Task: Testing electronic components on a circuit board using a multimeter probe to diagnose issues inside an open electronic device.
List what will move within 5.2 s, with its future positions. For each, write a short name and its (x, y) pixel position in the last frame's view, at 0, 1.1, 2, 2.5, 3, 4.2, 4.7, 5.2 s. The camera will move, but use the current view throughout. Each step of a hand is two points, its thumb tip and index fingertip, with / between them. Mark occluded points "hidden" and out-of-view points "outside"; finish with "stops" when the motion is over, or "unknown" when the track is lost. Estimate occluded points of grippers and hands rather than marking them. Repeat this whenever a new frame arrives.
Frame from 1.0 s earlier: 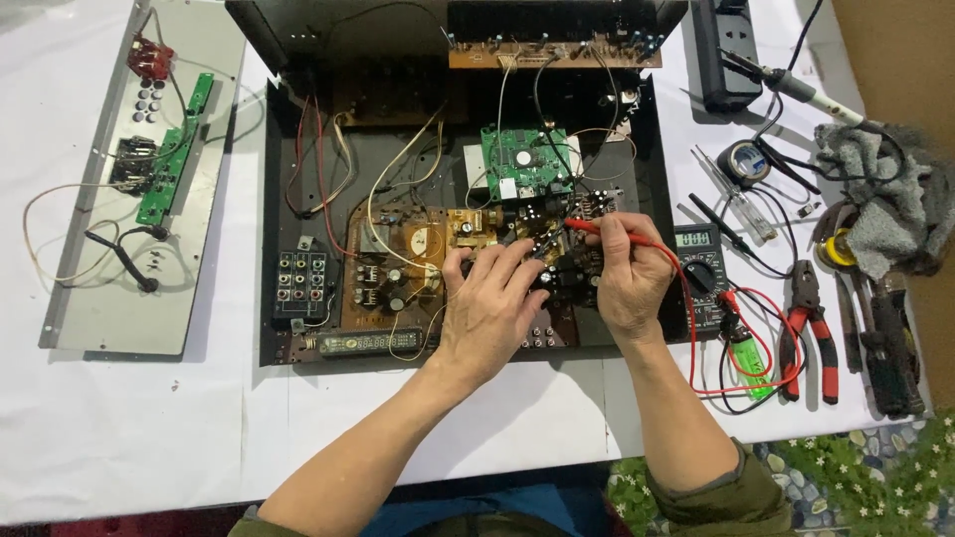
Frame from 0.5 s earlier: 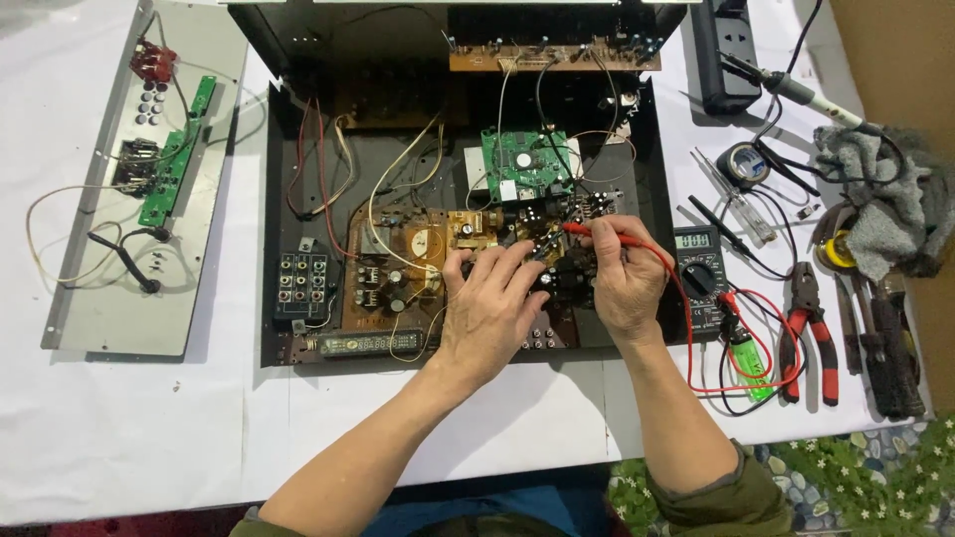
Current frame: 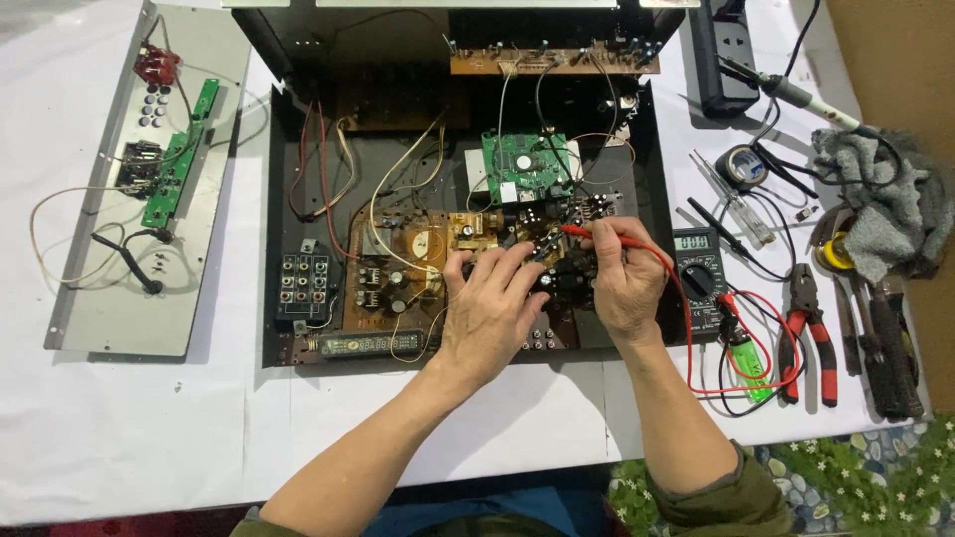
red multimeter probe: (598, 234) (601, 238) (594, 251) (588, 251) (585, 254) (757, 189) (902, 115) (796, 150)
left hand: (545, 296)/(539, 271) (546, 295)/(538, 270) (525, 272)/(523, 266) (508, 269)/(504, 265) (531, 294)/(520, 277) (532, 296)/(527, 269) (538, 301)/(536, 269) (534, 300)/(529, 275)
right hand: (600, 219)/(585, 231) (611, 221)/(590, 237) (606, 225)/(584, 252) (595, 228)/(577, 254) (589, 231)/(571, 256) (773, 180)/(773, 201) (937, 117)/(931, 117) (834, 128)/(782, 148)

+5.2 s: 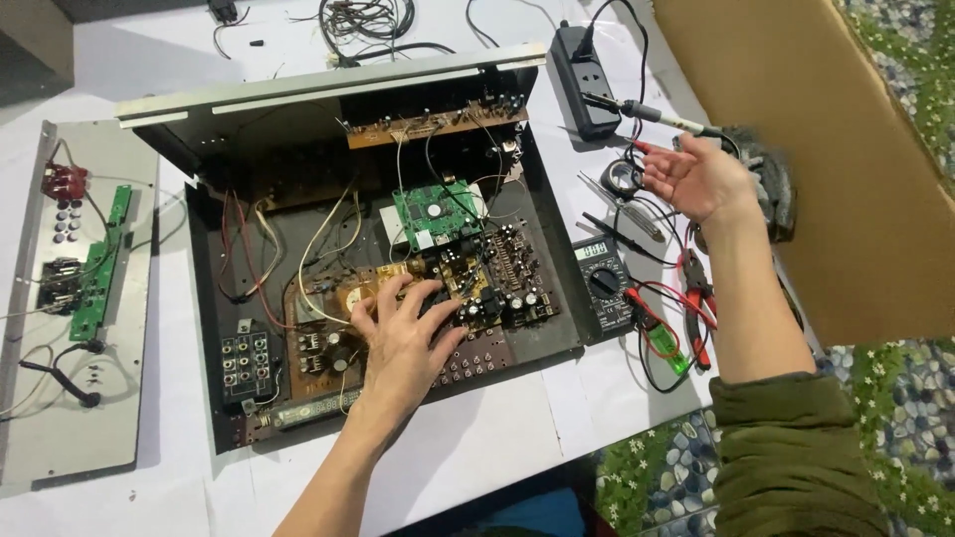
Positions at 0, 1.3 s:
red multimeter probe: (661, 154) (596, 211)
right hand: (683, 131)/(651, 153) (638, 220)/(643, 209)

